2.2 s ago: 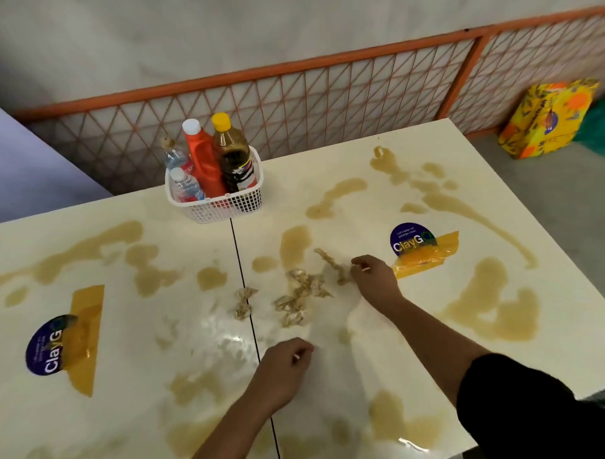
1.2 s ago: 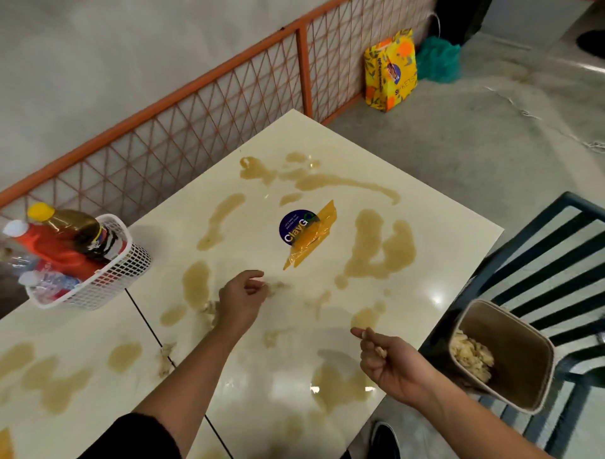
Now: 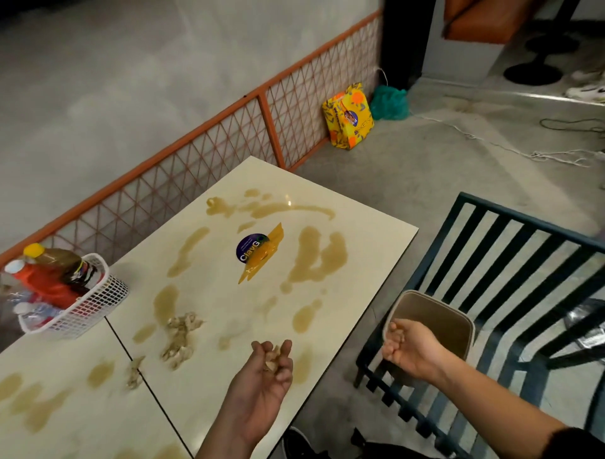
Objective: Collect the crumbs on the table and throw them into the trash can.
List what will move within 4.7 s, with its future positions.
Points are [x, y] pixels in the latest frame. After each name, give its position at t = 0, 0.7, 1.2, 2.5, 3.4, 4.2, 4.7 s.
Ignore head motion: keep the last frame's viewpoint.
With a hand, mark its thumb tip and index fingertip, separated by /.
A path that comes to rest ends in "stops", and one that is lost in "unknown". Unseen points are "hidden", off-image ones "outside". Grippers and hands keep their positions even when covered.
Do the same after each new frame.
small beige food scrap: [373, 319] [435, 324] hidden hidden hidden hidden hidden
elongated beige food scrap: [273, 357] [289, 373] [343, 365] hidden hidden hidden hidden
pale food chunk: [179, 359] [179, 359] [179, 359] [179, 359] [202, 352] [229, 359] [248, 365]
left hand: [263, 340]/[273, 348] [286, 362]/[307, 355] [342, 367]/[341, 349] [280, 393]/[287, 386] [150, 450]/[156, 444] [126, 394]/[127, 394] [133, 374]/[131, 371]
right hand: [392, 328]/[396, 331] [436, 312]/[434, 320] [369, 357]/[355, 369] [385, 346]/[375, 354] [190, 360]/[191, 350] [185, 372]/[190, 367] [241, 364]/[230, 366]

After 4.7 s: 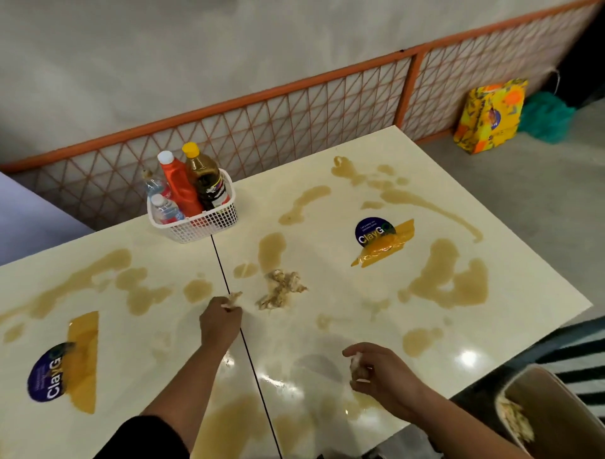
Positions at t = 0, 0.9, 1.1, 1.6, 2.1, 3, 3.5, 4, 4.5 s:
pale food chunk: [357, 368] hidden hidden hidden outside hidden hidden hidden hidden
whitish food scrap: [227, 306] [289, 359] [312, 372] [378, 375] [385, 388] outside outside [583, 422] hidden
left hand: [235, 312]/[232, 308] [293, 339]/[298, 359] [321, 348]/[326, 369] [399, 391]/[406, 382] [406, 395]/[414, 403] outside/[560, 445] [491, 449]/[508, 433] [435, 425]/[441, 422] [405, 413]/[415, 417]
right hand: [362, 371]/[351, 367] [459, 362]/[448, 356] [507, 377]/[519, 401] outside/[596, 419] outside/[604, 423] outside outside outside [561, 447]/[548, 435]

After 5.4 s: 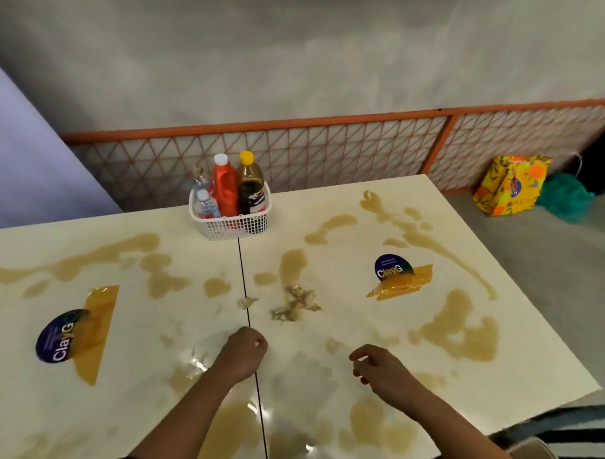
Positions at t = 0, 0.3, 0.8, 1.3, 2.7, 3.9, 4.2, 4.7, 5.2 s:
small pointed food scrap: [247, 302] [249, 300] [247, 375] [256, 363] outside outside outside hidden hidden
beige food scrap clump: [310, 301] [310, 301] [310, 301] [324, 352] hidden hidden hidden hidden hidden
left hand: [263, 339]/[265, 347] [257, 315]/[252, 321] [259, 372]/[262, 374] [261, 370]/[262, 373] outside outside outside outside [454, 434]/[461, 438]
right hand: [356, 363]/[348, 363] [327, 354]/[322, 354] [314, 325]/[308, 311] [318, 337]/[334, 346] outside/[597, 450] outside outside outside outside

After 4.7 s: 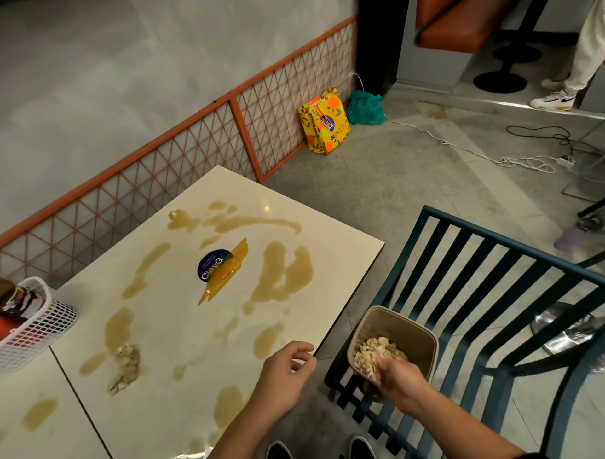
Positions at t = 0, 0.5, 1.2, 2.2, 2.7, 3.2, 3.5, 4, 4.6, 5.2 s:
tan food morsel: [130, 375] [130, 375] [130, 375] [124, 416] [214, 393] [217, 376] [215, 362] [265, 332] [367, 366] hidden
small cream food scrap: [118, 385] [118, 385] [118, 385] [118, 385] [123, 377] [95, 407] [75, 427] [127, 400] [216, 411] [273, 446]
left hand: [313, 360]/[316, 350] [258, 373]/[263, 372] [161, 404]/[166, 403] outside [115, 395]/[123, 382] [95, 425]/[103, 417] [88, 422]/[86, 412] [110, 399]/[128, 407] [203, 409]/[224, 423] [264, 442]/[286, 453]
right hand: [377, 370]/[376, 368] [380, 364]/[374, 363] [210, 364]/[203, 368] [102, 432]/[112, 426] [211, 388]/[203, 410] [209, 377]/[204, 387] [210, 362]/[209, 363] [262, 334]/[254, 340] [367, 375]/[362, 370] [403, 353]/[397, 354]

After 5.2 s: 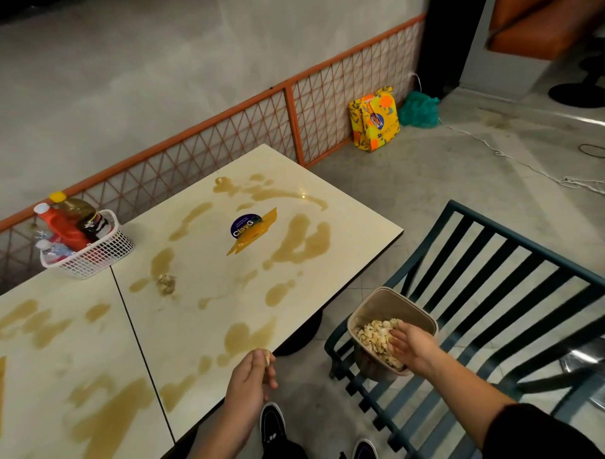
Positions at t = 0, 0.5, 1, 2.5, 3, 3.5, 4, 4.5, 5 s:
small cream food scrap: [267, 360] [293, 352] [322, 343] hidden hidden hidden hidden hidden hidden
thin beige food scrap: [165, 280] [165, 280] [165, 280] [165, 280] [180, 281] [196, 281] [218, 282] [257, 298] [295, 327]
flat cream food scrap: [167, 289] [167, 289] [167, 289] [167, 289] [163, 283] [159, 277] [209, 284] [232, 303] [264, 338]
left hand: [260, 352]/[276, 366] [319, 370]/[325, 359] [326, 354]/[327, 326] [194, 300]/[195, 300] [172, 280]/[172, 273] [160, 280]/[161, 276] [208, 283]/[212, 280] [240, 304]/[240, 302] [247, 325]/[254, 326]
right hand: [399, 326]/[394, 328] [321, 360]/[314, 370] [322, 346]/[317, 344] [341, 334]/[341, 336] [296, 334]/[278, 332] [294, 353]/[307, 356] [225, 286]/[229, 295] [253, 302]/[256, 308] [299, 324]/[298, 333]

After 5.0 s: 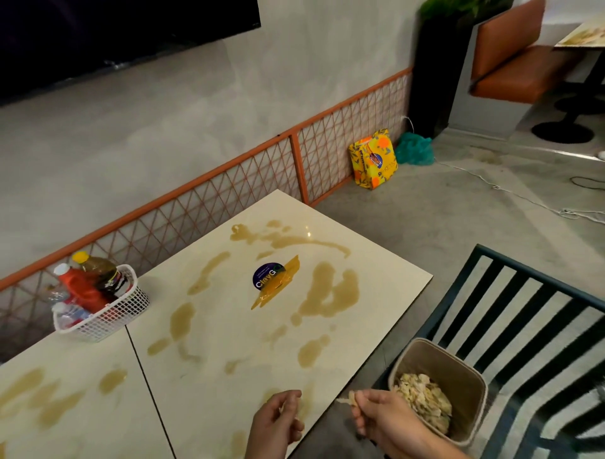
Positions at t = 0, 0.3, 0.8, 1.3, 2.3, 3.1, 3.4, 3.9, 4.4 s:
thin beige food scrap: [348, 399] [370, 410] [415, 448] hidden hidden hidden hidden hidden hidden
flat cream food scrap: [315, 415] [341, 441] outside [343, 440] [384, 427] [392, 412] [392, 418] hidden hidden
left hand: [295, 400]/[303, 401] [339, 433]/[347, 437] [352, 449]/[359, 451] [337, 432]/[345, 431] [393, 429]/[381, 422] [395, 419]/[396, 414] [387, 414]/[398, 398] [392, 433]/[388, 402] [322, 453]/[329, 447]
right hand: [352, 396]/[353, 408] [374, 408]/[375, 424] [419, 458]/[406, 453] [417, 421]/[402, 423] [392, 420]/[392, 439] [393, 423]/[385, 430] [390, 420]/[378, 429] [405, 409]/[396, 425] [462, 406]/[458, 406]

